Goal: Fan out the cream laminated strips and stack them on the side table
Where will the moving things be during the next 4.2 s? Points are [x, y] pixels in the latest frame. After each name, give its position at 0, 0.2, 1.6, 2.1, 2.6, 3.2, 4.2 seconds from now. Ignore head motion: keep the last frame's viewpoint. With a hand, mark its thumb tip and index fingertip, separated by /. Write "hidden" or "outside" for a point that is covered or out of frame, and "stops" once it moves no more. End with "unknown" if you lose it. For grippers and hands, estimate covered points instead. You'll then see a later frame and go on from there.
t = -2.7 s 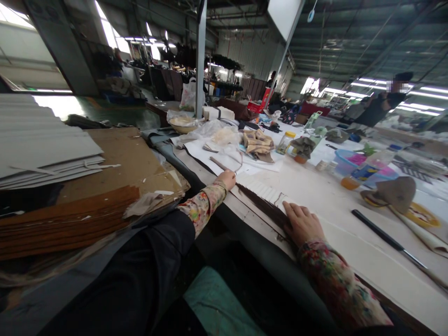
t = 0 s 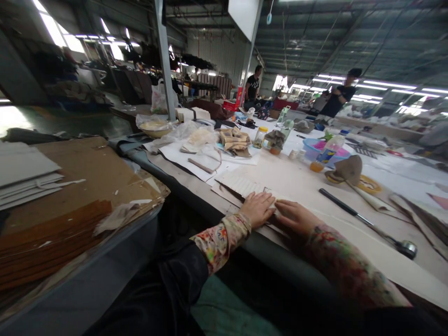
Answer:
stack of cream laminated strips: [301, 207] [295, 211] [294, 209] [293, 210] [327, 230] [332, 225] [320, 227]
right hand: [279, 214]/[276, 204] [299, 200]/[297, 199] [303, 204]/[308, 211] [320, 223]/[314, 208] [319, 222]/[318, 210] [401, 278]/[407, 260] [385, 283]/[400, 267]

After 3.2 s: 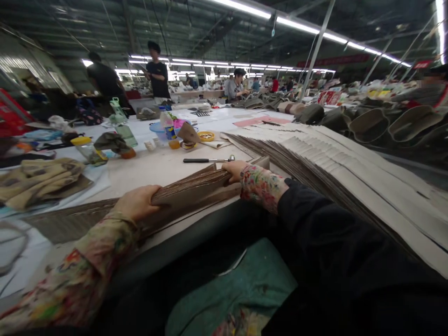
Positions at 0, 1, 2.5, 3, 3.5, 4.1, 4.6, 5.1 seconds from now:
stack of cream laminated strips: [186, 191] [181, 200] outside outside outside [443, 179] outside outside
left hand: [169, 205]/[164, 194] [161, 208]/[157, 196] [392, 90]/[372, 83] [376, 100]/[372, 103] [359, 137]/[355, 138] [345, 140]/[342, 138] [432, 175]/[434, 174] [430, 180]/[428, 178]
right hand: [226, 186]/[224, 174] [223, 196]/[223, 181] outside outside outside outside unknown

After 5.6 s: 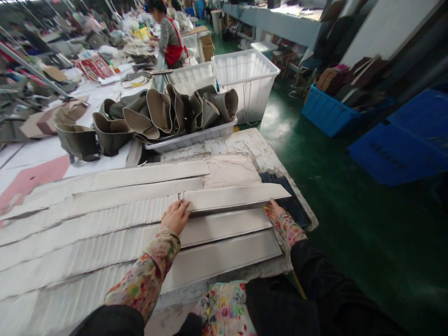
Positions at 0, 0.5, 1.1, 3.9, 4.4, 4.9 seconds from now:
stack of cream laminated strips: [203, 200] [205, 198] [201, 202] [133, 195] [153, 191] [151, 191]
left hand: [188, 212]/[189, 202] [188, 212]/[188, 203] [186, 215]/[187, 204] [63, 241]/[71, 237] [133, 198]/[132, 201] [132, 199]/[138, 197]
right hand: [270, 199]/[267, 205] [268, 194]/[269, 197] [261, 193]/[262, 192] [195, 182]/[195, 179] [196, 183]/[198, 180] [213, 186]/[213, 184]

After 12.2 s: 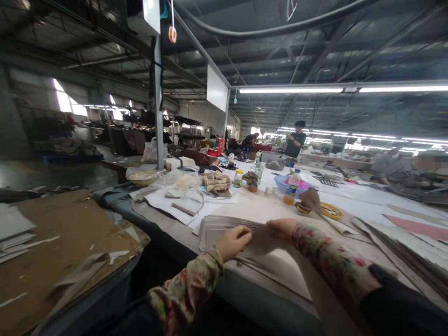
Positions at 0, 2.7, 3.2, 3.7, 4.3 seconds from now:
stack of cream strips with brown backing: [270, 239] [239, 289] [287, 256] [290, 261] [287, 256]
left hand: [252, 236]/[255, 237] [220, 246]/[218, 236] [250, 241]/[250, 243] [232, 232]/[233, 235] [231, 238]/[233, 236]

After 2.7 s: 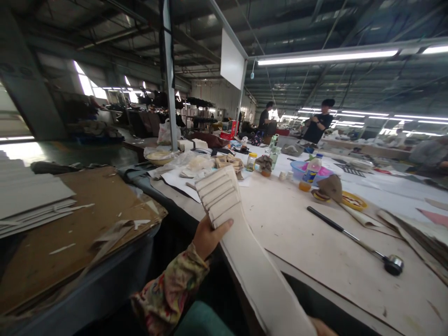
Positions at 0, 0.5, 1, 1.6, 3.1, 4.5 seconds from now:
stack of cream strips with brown backing: [249, 261] [298, 238] [301, 243] [298, 239] stops
left hand: [231, 222]/[229, 213] [261, 221]/[261, 223] [243, 211]/[243, 214] [242, 217]/[244, 215] [234, 215]/[240, 209] [224, 210]/[226, 205]

